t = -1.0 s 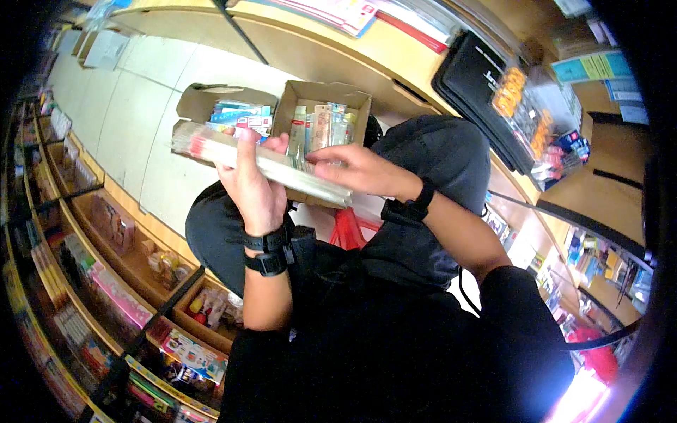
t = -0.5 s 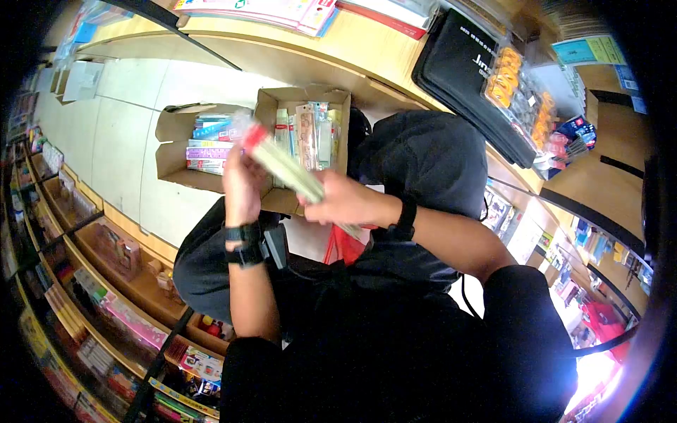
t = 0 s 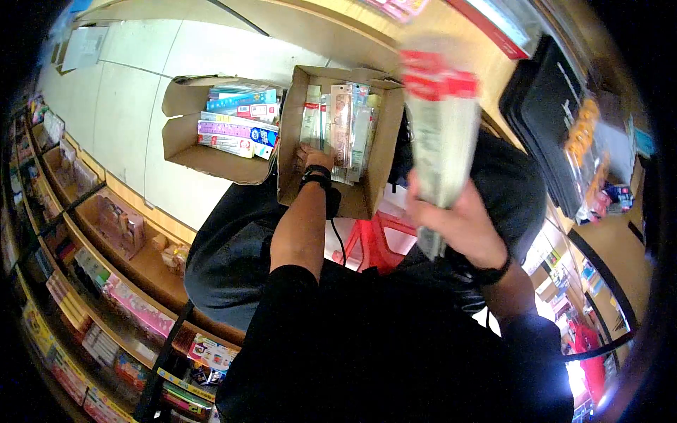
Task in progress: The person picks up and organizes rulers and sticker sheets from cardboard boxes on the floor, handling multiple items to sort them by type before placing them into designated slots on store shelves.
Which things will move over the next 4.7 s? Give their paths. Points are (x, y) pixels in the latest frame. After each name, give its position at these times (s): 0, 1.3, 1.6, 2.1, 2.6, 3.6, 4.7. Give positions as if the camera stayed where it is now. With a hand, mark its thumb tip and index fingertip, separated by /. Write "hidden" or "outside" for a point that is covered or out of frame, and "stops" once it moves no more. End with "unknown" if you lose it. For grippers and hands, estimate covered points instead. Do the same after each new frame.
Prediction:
bundle of packaged rulers with red tops: (439, 153) (409, 143) (429, 133) (421, 130) (417, 132) (436, 137) (455, 120)
clear ruler in red-topped sleeve: (311, 122) (384, 147) (404, 153) (397, 152) (393, 151) hidden hidden
clear ruler in red-topped sleeve: hidden (300, 143) (300, 143) (312, 122) (312, 119) (349, 179) (392, 111)
left hand: (332, 146)/(300, 143) (382, 189)/(368, 165) (327, 141)/(319, 141) (333, 144)/(313, 140) (331, 148)/(316, 140) (393, 156)/(397, 144) (330, 143)/(313, 134)
right hand: (408, 207)/(411, 198) (374, 170)/(372, 153) (389, 164)/(385, 145) (382, 177)/(380, 153) (379, 172)/(376, 153) (395, 158)/(390, 133) (408, 168)/(406, 139)

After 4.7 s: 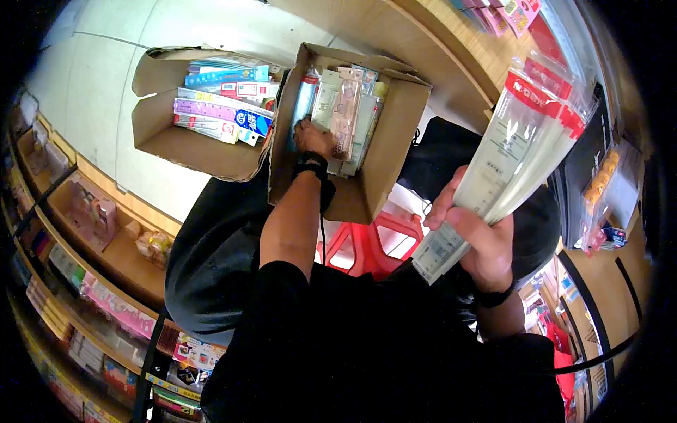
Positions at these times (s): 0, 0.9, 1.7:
clear ruler in red-topped sleeve: (484, 174) (494, 207) (486, 186)
left hand: (326, 130)/(306, 118) (367, 144)/(352, 132) (324, 135)/(309, 125)

